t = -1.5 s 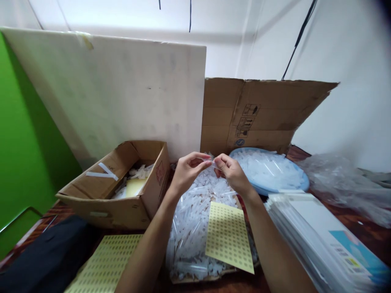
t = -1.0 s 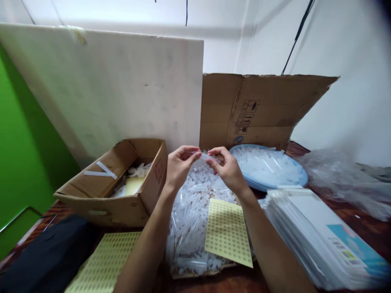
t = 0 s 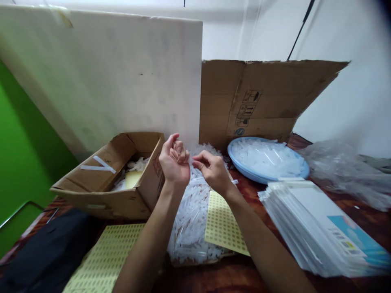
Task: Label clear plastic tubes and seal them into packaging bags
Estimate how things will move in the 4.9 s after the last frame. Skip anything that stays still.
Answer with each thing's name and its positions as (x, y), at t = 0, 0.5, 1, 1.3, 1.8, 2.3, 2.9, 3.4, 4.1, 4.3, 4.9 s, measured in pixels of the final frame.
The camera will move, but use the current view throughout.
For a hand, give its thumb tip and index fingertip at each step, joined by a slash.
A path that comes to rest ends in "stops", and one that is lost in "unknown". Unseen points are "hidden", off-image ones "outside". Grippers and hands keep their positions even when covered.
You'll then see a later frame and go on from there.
clear plastic tube: (205, 152) (200, 153) (197, 160) (225, 149) (251, 148) (227, 156) (226, 152) stops
yellow sticker sheet: (225, 222) (225, 222) (225, 222) (225, 222) (228, 227) (210, 181) (204, 166) (205, 164) (204, 161) (203, 162) (198, 174)
left hand: (173, 135)/(180, 136) (176, 137)/(183, 144) (166, 134)/(179, 152) (206, 145)/(211, 156) (225, 204)/(222, 197) (204, 158)/(205, 164) (210, 153)/(211, 153) (209, 151)/(209, 153) (205, 151)/(207, 153) (206, 151)/(208, 153) (202, 150)/(203, 152)
right hand: (192, 161)/(194, 164) (198, 157)/(200, 157) (194, 161)/(194, 164) (215, 149)/(216, 149) (252, 131)/(252, 144) (213, 159)/(217, 165) (209, 155)/(209, 158) (210, 153)/(205, 155) (208, 151)/(204, 155) (208, 152)/(204, 156) (205, 154)/(204, 157)

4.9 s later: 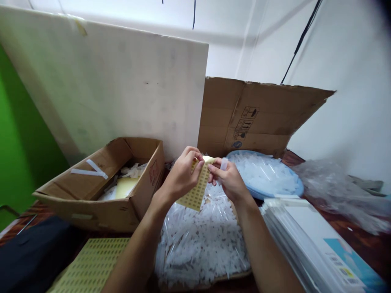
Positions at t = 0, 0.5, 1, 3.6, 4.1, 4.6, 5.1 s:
clear plastic tube: (224, 164) (223, 166) (222, 168) (321, 164) (261, 160) (230, 169) (240, 154)
yellow sticker sheet: (195, 186) (201, 253) stops
clear plastic tube: hidden hidden (208, 167) (290, 145) (240, 149) (200, 178) (190, 191)
packaging bag with printed card: hidden hidden hidden hidden (204, 185) (191, 179) (194, 178)
right hand: (205, 166)/(203, 168) (220, 196)/(214, 194) (207, 171)/(206, 167) (295, 141)/(304, 131) (253, 145)/(254, 143) (212, 172)/(209, 163) (247, 148)/(233, 153)

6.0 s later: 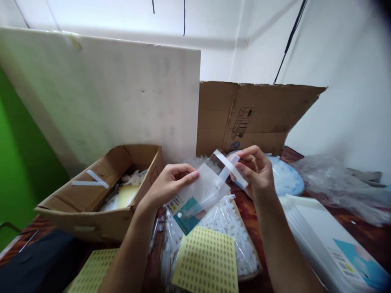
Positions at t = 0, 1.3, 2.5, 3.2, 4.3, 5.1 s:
packaging bag with printed card: (200, 194) (207, 162) (211, 207) (212, 208) (213, 193) (205, 180)
left hand: (201, 175)/(199, 183) (214, 175)/(214, 171) (201, 172)/(206, 173) (200, 170)/(200, 172) (142, 164)/(147, 158) (200, 164)/(202, 168)
right hand: (237, 164)/(241, 158) (220, 157)/(210, 153) (204, 175)/(199, 182) (201, 174)/(199, 184) (215, 158)/(213, 164) (215, 158)/(215, 162)

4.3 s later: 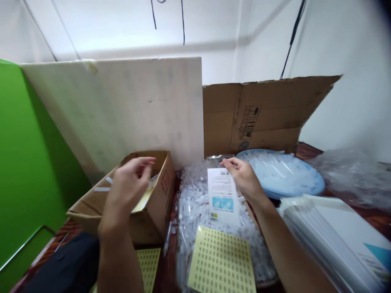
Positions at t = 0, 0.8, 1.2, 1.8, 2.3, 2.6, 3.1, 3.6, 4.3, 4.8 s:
packaging bag with printed card: (222, 195) (214, 182) (211, 179) (211, 175) (212, 160) (209, 151) (211, 144) (214, 144) (223, 155) (219, 157)
left hand: (153, 169)/(157, 163) (207, 166)/(209, 170) (207, 165)/(207, 167) (203, 161)/(202, 165) (201, 158)/(201, 163) (202, 160)/(201, 163) (202, 162)/(201, 166) (203, 164)/(201, 170) (209, 165)/(204, 171) (221, 176)/(205, 160)
right hand: (222, 160)/(221, 166) (222, 160)/(222, 163) (217, 167)/(219, 171) (224, 159)/(222, 161) (224, 158)/(223, 157) (227, 158)/(225, 160) (230, 158)/(229, 161) (232, 157)/(234, 166) (233, 153)/(224, 152) (218, 165)/(217, 157)

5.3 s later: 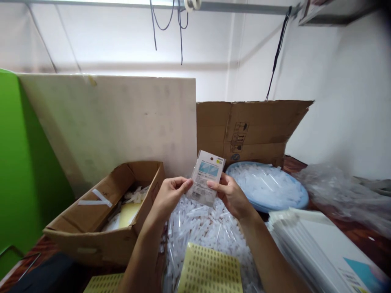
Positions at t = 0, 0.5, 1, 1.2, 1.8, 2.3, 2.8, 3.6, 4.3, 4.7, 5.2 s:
packaging bag with printed card: (206, 178) (209, 173) (208, 176) (204, 173) (207, 173) (202, 170) (215, 171) (218, 170) (215, 172) (214, 170) hidden
left hand: (195, 180)/(196, 187) (195, 178)/(195, 186) (193, 175)/(195, 169) (189, 174)/(190, 168) (191, 173)/(192, 168) (188, 173)/(189, 168) (203, 181)/(194, 167) (200, 178)/(201, 176) (196, 175)/(196, 178) (192, 177)/(193, 185) (174, 168)/(184, 181)
right hand: (209, 181)/(205, 172) (212, 190)/(203, 181) (215, 191)/(214, 202) (221, 179)/(218, 191) (215, 186)/(213, 190) (221, 176)/(212, 181) (211, 179)/(210, 170) (211, 179)/(210, 170) (208, 179)/(208, 171) (214, 175)/(215, 167) (352, 167)/(330, 148)

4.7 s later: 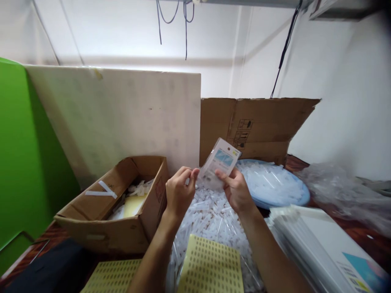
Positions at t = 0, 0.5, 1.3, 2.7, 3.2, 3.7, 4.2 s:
translucent tube cap: hidden hidden hidden (229, 170) (225, 175) (226, 173) (223, 178)
left hand: (196, 171)/(197, 179) (179, 162)/(188, 175) (223, 233)/(226, 222) (206, 178)/(206, 174) (201, 176)/(206, 175) (199, 193)/(199, 193) (197, 174)/(197, 173)
right hand: (218, 169)/(219, 162) (356, 164)/(335, 145) (253, 189)/(251, 188) (224, 165)/(231, 167) (216, 170)/(220, 174) (213, 170)/(217, 173) (211, 177)/(216, 178)

